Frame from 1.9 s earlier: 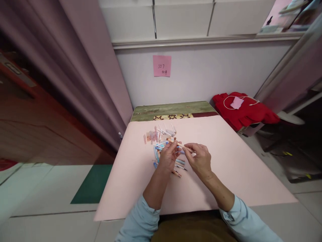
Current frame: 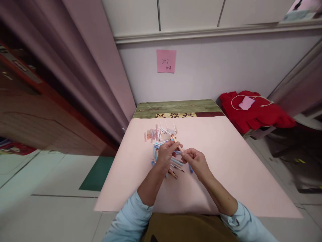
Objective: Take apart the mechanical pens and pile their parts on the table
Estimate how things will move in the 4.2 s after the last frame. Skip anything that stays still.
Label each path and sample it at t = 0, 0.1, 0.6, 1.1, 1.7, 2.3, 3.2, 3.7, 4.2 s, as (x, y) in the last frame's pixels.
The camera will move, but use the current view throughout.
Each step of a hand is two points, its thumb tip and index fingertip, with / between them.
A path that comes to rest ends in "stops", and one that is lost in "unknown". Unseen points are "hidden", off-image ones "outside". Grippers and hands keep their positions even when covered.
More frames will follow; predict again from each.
peach mechanical pen: (178, 146) (179, 147) (181, 150) (180, 151) (190, 145) (189, 146) (185, 146) (186, 147) (187, 149)
left hand: (179, 142)/(181, 146) (180, 142)/(181, 146) (181, 145)/(181, 148) (180, 147)/(181, 149) (168, 142)/(168, 142) (176, 137)/(174, 137) (178, 135)/(178, 136) (181, 136)/(180, 137) (185, 138)/(183, 140)
right hand: (181, 153)/(183, 156) (183, 152)/(182, 159) (182, 157)/(183, 157) (183, 157)/(180, 160) (192, 153)/(191, 151) (193, 155)/(191, 153) (192, 157)/(190, 154) stops

